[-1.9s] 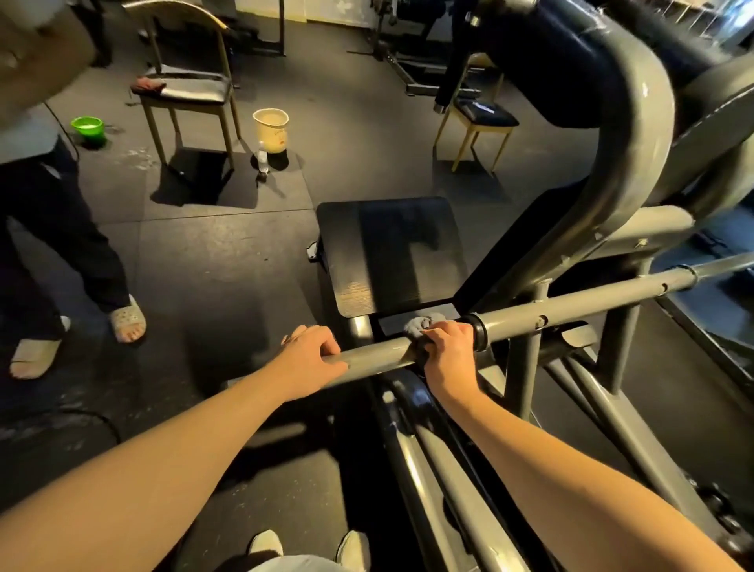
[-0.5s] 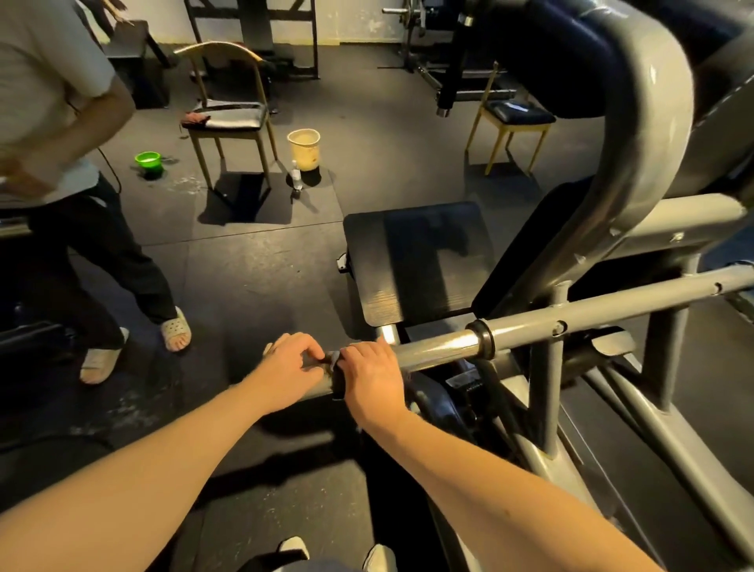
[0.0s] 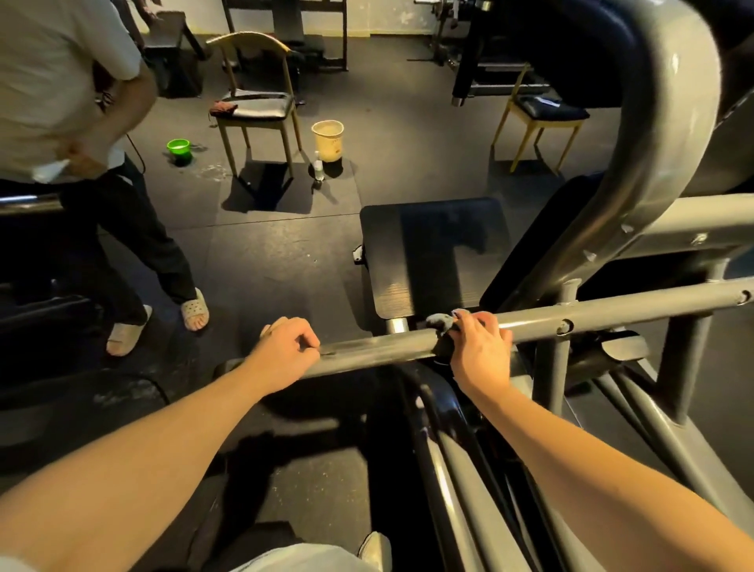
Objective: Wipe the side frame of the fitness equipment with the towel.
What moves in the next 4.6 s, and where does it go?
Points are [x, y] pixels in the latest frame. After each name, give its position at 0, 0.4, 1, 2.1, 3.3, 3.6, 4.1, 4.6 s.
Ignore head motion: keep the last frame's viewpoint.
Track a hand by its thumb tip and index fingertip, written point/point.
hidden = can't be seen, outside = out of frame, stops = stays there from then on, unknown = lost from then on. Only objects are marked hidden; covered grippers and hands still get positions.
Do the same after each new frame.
green and gray towel: [442, 327] [378, 341] [342, 339] [275, 384] [237, 362] [341, 352] [361, 346] [368, 336]
left hand: [312, 351]/[316, 348] [296, 354]/[299, 350] [230, 371]/[232, 360] [231, 370]/[233, 360] [228, 373]/[227, 362] [239, 362]/[245, 358] [290, 352]/[290, 352] [338, 347]/[340, 346]
right hand: [457, 335]/[459, 319] [388, 362]/[387, 330] [356, 369]/[354, 335] [253, 377]/[303, 376] [243, 358]/[243, 360] [328, 338]/[340, 342] [356, 330]/[371, 327] [363, 356]/[362, 350]

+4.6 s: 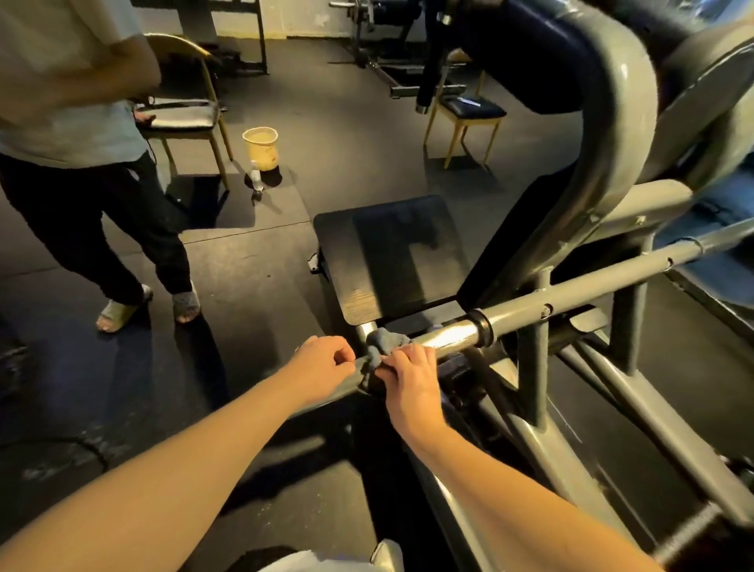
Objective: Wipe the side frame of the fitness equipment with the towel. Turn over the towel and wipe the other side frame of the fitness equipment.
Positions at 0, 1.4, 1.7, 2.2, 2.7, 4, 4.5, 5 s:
green and gray towel: [381, 350] [454, 470] outside outside outside outside outside outside
left hand: [352, 366]/[355, 365] [452, 467]/[454, 465] [472, 562]/[471, 563] outside outside [468, 570]/outside outside outside/[447, 558]
right hand: [379, 371]/[377, 365] [466, 475]/[460, 470] outside outside outside outside outside outside

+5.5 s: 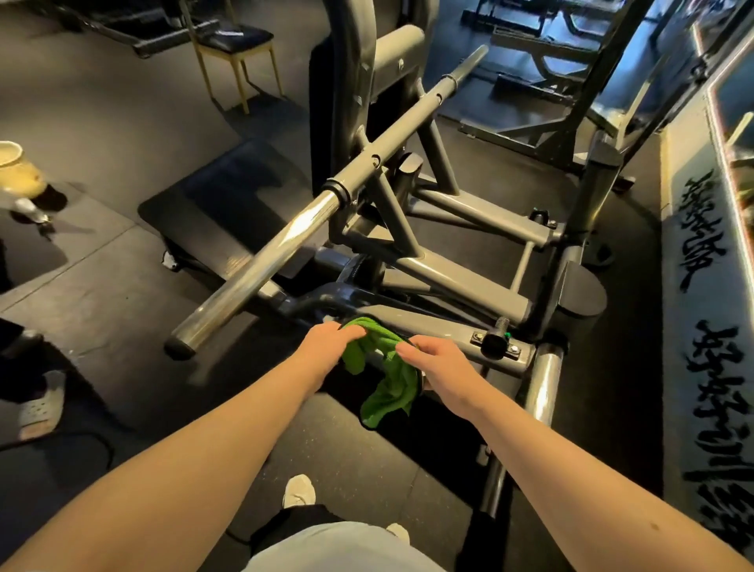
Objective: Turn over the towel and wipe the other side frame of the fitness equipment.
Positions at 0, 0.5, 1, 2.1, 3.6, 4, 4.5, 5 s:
green and gray towel: [384, 368] [445, 381] [467, 372] [474, 348] [500, 357] [473, 357] [465, 353] [460, 347]
left hand: [370, 327]/[357, 337] [434, 362]/[438, 382] [447, 383]/[442, 353] [480, 339]/[479, 335] [454, 348]/[458, 325] [454, 347]/[458, 324] [452, 345]/[459, 324] [448, 338]/[459, 322]
right hand: [395, 343]/[393, 361] [463, 344]/[446, 343] [489, 360]/[510, 340] [483, 347]/[491, 339] [496, 363]/[506, 356] [472, 358]/[486, 353] [465, 354]/[473, 350] [457, 351]/[463, 343]

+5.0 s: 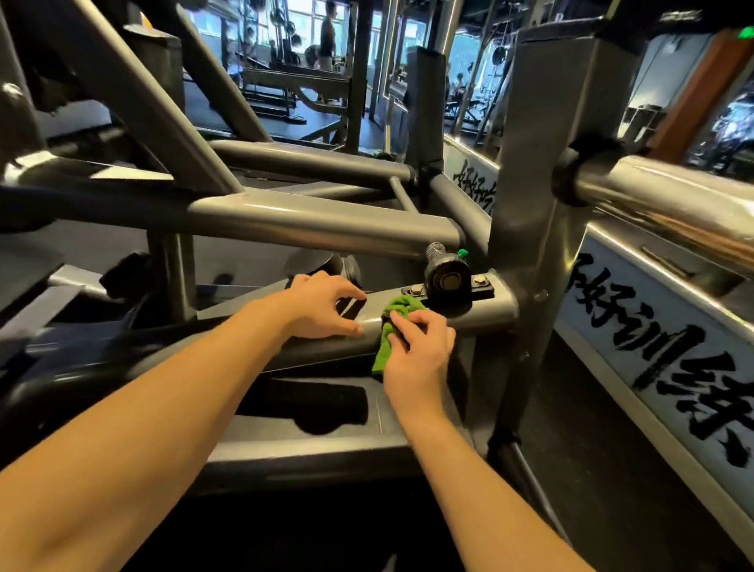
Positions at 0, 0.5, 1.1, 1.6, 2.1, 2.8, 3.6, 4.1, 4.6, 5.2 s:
green and gray towel: [395, 323] [352, 321] [352, 316] [344, 318] [328, 318] [281, 322] [243, 319] [289, 328] [249, 339] [223, 332]
left hand: [365, 323]/[366, 291] [284, 344]/[270, 311] [282, 341]/[268, 309] [281, 343]/[267, 312] [279, 344]/[268, 310] [247, 351]/[234, 314] [239, 352]/[211, 318] [191, 357]/[159, 331] [167, 366]/[151, 336] [172, 364]/[151, 334]
right hand: [395, 335]/[397, 312] [360, 333]/[351, 315] [360, 313]/[354, 310] [346, 310]/[343, 304] [332, 308]/[330, 306] [277, 309]/[286, 314] [226, 337]/[246, 324] [300, 355]/[289, 323] [262, 356]/[254, 332] [222, 320]/[235, 326]

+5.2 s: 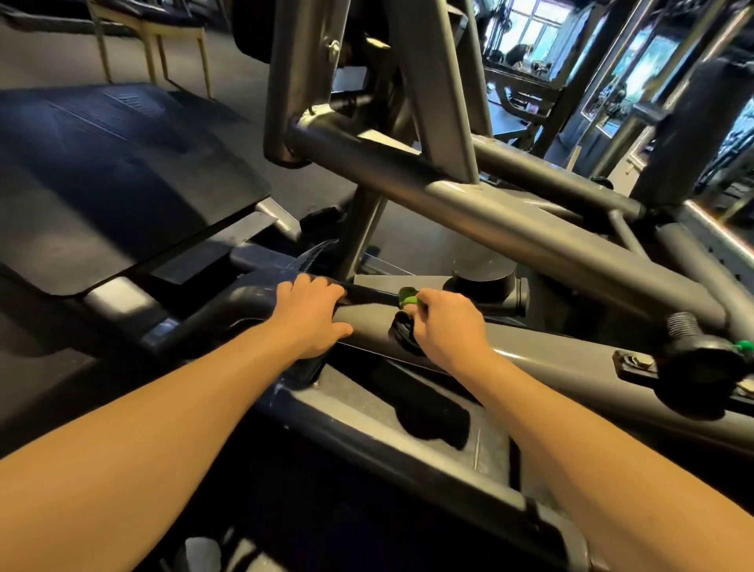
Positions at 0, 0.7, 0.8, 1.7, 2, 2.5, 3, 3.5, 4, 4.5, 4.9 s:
green and gray towel: [406, 314] [391, 309] [425, 319] [355, 289] [436, 300] [367, 285] [393, 321] [408, 327] [365, 310] [348, 300] [319, 282]
left hand: [355, 325]/[345, 289] [369, 330]/[360, 291] [369, 331]/[361, 291] [350, 326]/[330, 290] [349, 326]/[319, 290] [349, 326]/[320, 293] [336, 324]/[312, 294] [321, 319]/[314, 288] [297, 318]/[296, 282] [290, 314]/[293, 278] [291, 310]/[292, 273]
right hand: [412, 303]/[417, 313] [396, 303]/[402, 308] [430, 311]/[431, 315] [351, 300]/[352, 300] [428, 296]/[438, 310] [364, 292]/[359, 286] [387, 335]/[418, 293] [404, 365]/[411, 320] [356, 319]/[373, 301] [339, 304]/[358, 305] [317, 285]/[327, 289]

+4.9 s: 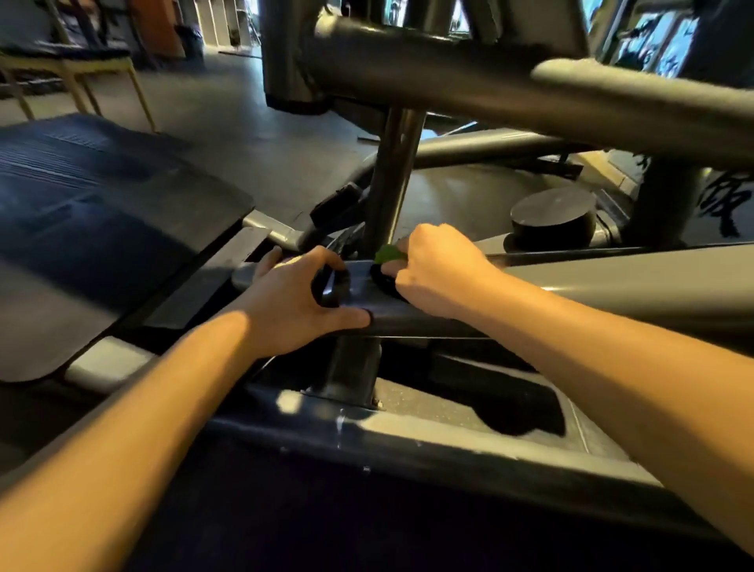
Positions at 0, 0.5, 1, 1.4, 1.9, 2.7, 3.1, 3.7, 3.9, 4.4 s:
green and gray towel: [388, 262] [501, 265] [449, 294] [365, 291] [369, 282] [342, 256] [437, 295] [297, 285] [296, 312] [273, 443]
left hand: [366, 308]/[346, 260] [361, 311]/[340, 270] [363, 308]/[344, 272] [346, 311]/[342, 275] [337, 296]/[339, 277] [333, 292]/[312, 270] [318, 285]/[312, 279] [264, 289]/[277, 295] [286, 295]/[304, 309] [257, 388]/[245, 392]
right hand: [388, 266]/[400, 269] [498, 267]/[500, 273] [451, 310]/[441, 290] [364, 300]/[374, 296] [366, 276]/[385, 295] [333, 246]/[352, 252] [435, 295]/[441, 277] [292, 287]/[296, 266] [295, 304]/[294, 283] [296, 403]/[323, 435]

